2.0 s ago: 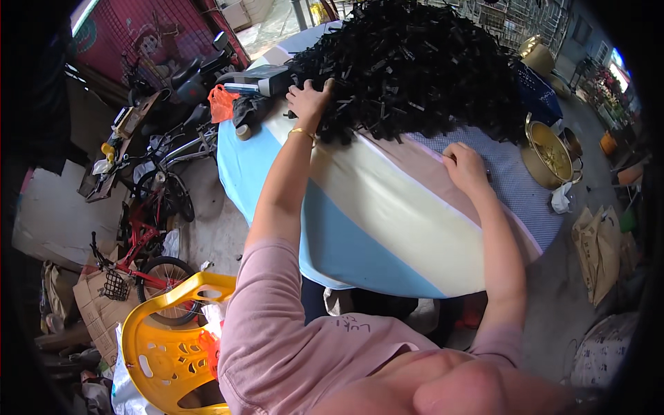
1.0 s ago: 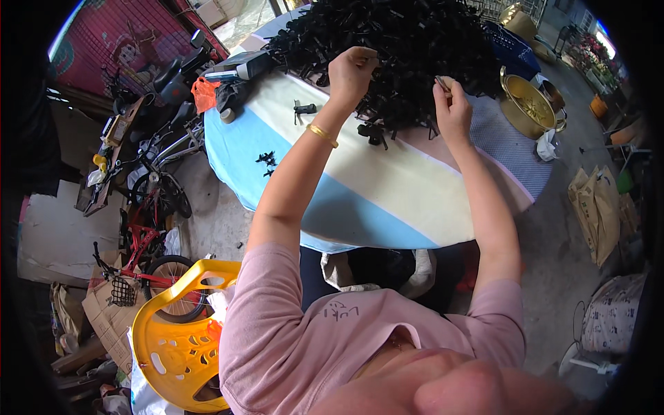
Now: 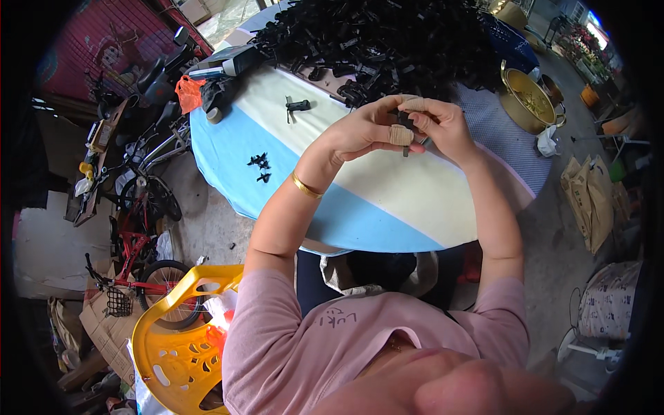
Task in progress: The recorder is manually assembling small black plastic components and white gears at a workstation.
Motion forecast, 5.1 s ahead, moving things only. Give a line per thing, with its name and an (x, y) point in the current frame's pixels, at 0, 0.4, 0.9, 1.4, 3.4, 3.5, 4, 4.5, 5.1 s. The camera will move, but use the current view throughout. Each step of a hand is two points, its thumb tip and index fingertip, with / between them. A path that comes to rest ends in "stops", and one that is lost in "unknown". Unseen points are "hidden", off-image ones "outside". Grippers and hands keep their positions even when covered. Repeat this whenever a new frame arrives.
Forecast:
slim metal trimming tool: (425, 141) (421, 147) (424, 161) (419, 112) (403, 122) (407, 119) (429, 103) (410, 125) (428, 143)
black plastic housing: (406, 122) (391, 101) (397, 104) (407, 111) (416, 189) stops
black plastic housing: hidden hidden hidden hidden hidden hidden (409, 120) (400, 98) (390, 103)
left hand: (411, 134)/(421, 109) (402, 110)/(403, 86) (410, 114)/(403, 96) (412, 128)/(406, 88) (415, 196)/(423, 182) (420, 183)/(427, 169) (410, 124)/(402, 123) (389, 99)/(404, 83) (408, 121)/(398, 92)
right hand: (413, 114)/(406, 104) (422, 105)/(408, 101) (415, 112)/(403, 114) (405, 123)/(408, 113) (410, 123)/(408, 116) (407, 122)/(409, 118) (417, 106)/(420, 102) (402, 124)/(406, 119) (422, 109)/(413, 104)

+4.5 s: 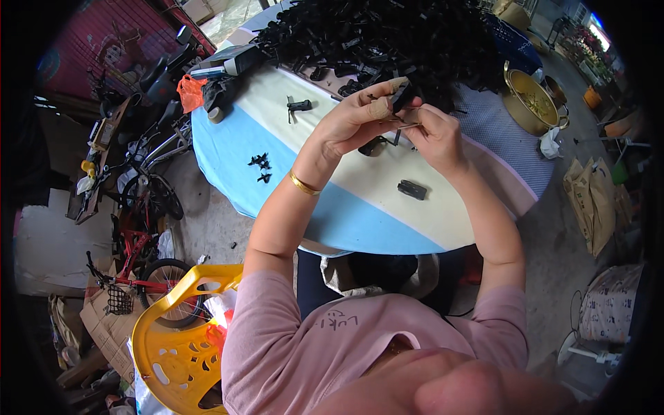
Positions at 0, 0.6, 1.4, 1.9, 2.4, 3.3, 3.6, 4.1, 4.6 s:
slim metal trimming tool: (411, 126) (429, 144) (433, 151) (445, 139) (437, 140) (406, 141) (416, 104) (431, 113) (426, 163)
black plastic housing: (402, 98) (390, 103) (401, 108) (392, 102) (409, 107) (391, 158) (385, 184) stops
left hand: (390, 99)/(405, 82) (410, 121)/(399, 92) (410, 119)/(407, 97) (409, 121)/(399, 76) (411, 122)/(405, 114) (389, 168)/(393, 151) (406, 170)/(406, 144) (394, 97)/(393, 84) (410, 130)/(410, 92)
right hand: (403, 124)/(407, 119) (423, 109)/(414, 104) (416, 112)/(410, 113) (438, 104)/(431, 95) (431, 109)/(423, 108) (407, 142)/(398, 130) (416, 111)/(415, 104) (419, 111)/(419, 107) (407, 122)/(411, 129)

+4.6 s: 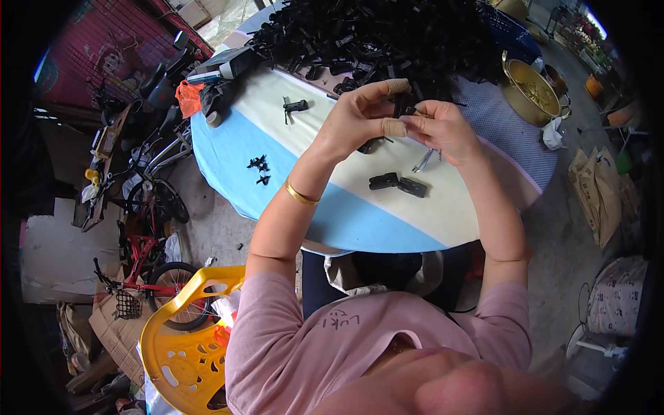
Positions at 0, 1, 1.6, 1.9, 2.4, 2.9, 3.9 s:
slim metal trimming tool: (424, 159) (428, 147) (426, 155) (430, 107) (424, 109) (431, 151) (421, 114)
black plastic housing: (402, 104) (396, 98) (400, 101) (384, 92) (404, 111) (389, 102) (383, 172)
left hand: (405, 125)/(405, 86) (402, 110)/(398, 91) (401, 111)/(398, 94) (375, 83)/(385, 71) (413, 124)/(412, 90) (404, 112)/(400, 94) (391, 128)/(387, 90)
right hand: (403, 118)/(408, 124) (410, 105)/(405, 107) (409, 109)/(404, 115) (414, 111)/(415, 100) (409, 111)/(412, 105) (410, 108)/(400, 108) (418, 103)/(421, 113)

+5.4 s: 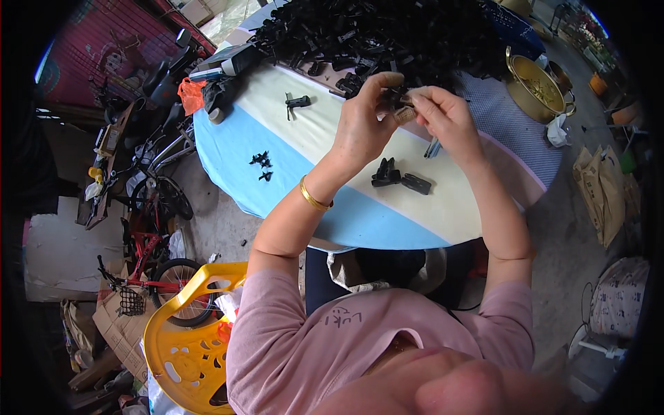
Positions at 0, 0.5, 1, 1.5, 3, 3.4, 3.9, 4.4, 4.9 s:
slim metal trimming tool: (433, 147) (439, 139) (437, 134) (435, 145) (429, 135) (435, 133) (429, 138) (425, 147) (426, 95)
black plastic housing: (394, 96) (418, 113) (406, 102) (402, 99) (390, 138) stops
black plastic housing: hidden hidden hidden hidden (392, 97) (404, 106) (395, 95) (394, 98) (400, 99)
left hand: (409, 111)/(400, 86) (402, 141)/(409, 85) (408, 115)/(398, 105) (403, 112)/(400, 94) (381, 90)/(376, 91) (394, 105)/(397, 100) (400, 113)/(402, 80) (406, 107)/(397, 88) (408, 112)/(392, 78)
right hand: (414, 101)/(406, 99) (433, 105)/(423, 92) (425, 100)/(415, 96) (414, 106)/(412, 111) (409, 100)/(412, 85) (418, 100)/(413, 87) (423, 97)/(414, 91) (412, 104)/(402, 105) (414, 99)/(410, 93)

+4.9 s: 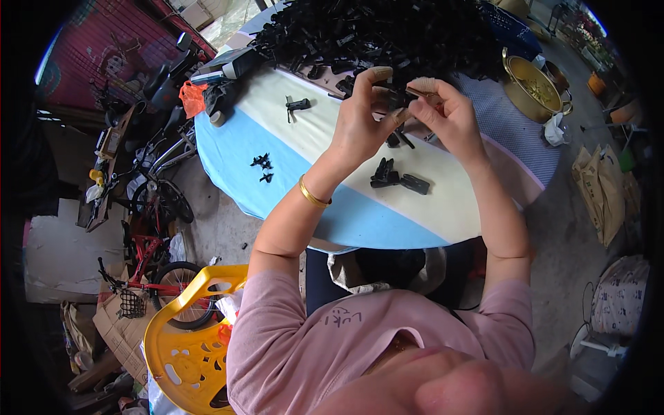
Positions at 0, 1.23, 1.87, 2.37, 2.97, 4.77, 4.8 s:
slim metal trimming tool: (423, 96) (431, 145) (409, 116) (417, 127) (427, 142) stops
black plastic housing: (397, 101) (394, 103) (384, 124) (394, 155) stops
left hand: (406, 114)/(390, 80) (401, 110)/(399, 90) (388, 135)/(380, 112) (382, 124)/(381, 110) (391, 126)/(404, 92) (398, 147)/(406, 97) (399, 149)/(404, 103)
right hand: (412, 101)/(408, 95) (414, 104)/(410, 110) (402, 129)/(405, 105) (402, 120)/(407, 111) (412, 110)/(412, 100) (418, 121)/(411, 111) (416, 123)/(409, 112)

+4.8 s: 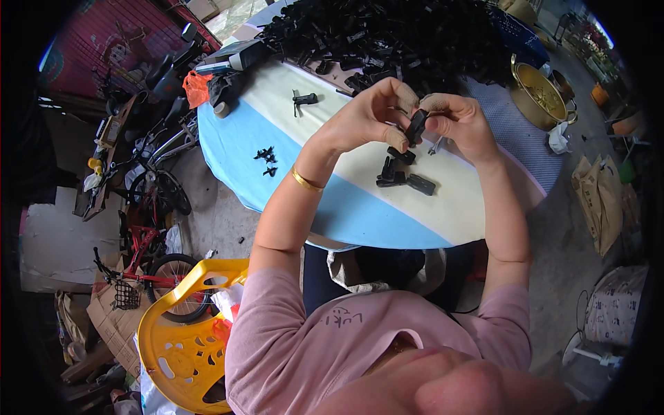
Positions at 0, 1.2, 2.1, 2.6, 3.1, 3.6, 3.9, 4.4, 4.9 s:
slim metal trimming tool: (436, 144) (441, 153) (442, 146) (426, 109) (435, 148) (433, 153) (435, 101) (443, 142) (441, 146)
black plastic housing: (416, 126) (406, 110) (413, 175) stops
black plastic housing: hidden hidden (373, 92) (401, 97) (403, 95) (404, 104) (411, 106) (421, 128) (414, 105)
left hand: (410, 148)/(415, 103) (413, 121)/(408, 104) (382, 101)/(376, 86) (409, 100)/(408, 80) (417, 109)/(411, 88) (416, 111)/(408, 94) (419, 122)/(407, 76) (415, 138)/(419, 104) (416, 111)/(407, 94)
right hand: (427, 123)/(420, 112) (423, 116)/(421, 124) (413, 113)/(414, 110) (415, 112)/(419, 105) (426, 98)/(418, 100) (420, 105)/(412, 113) (426, 103)/(424, 96) (432, 118)/(426, 107) (429, 107)/(422, 105)

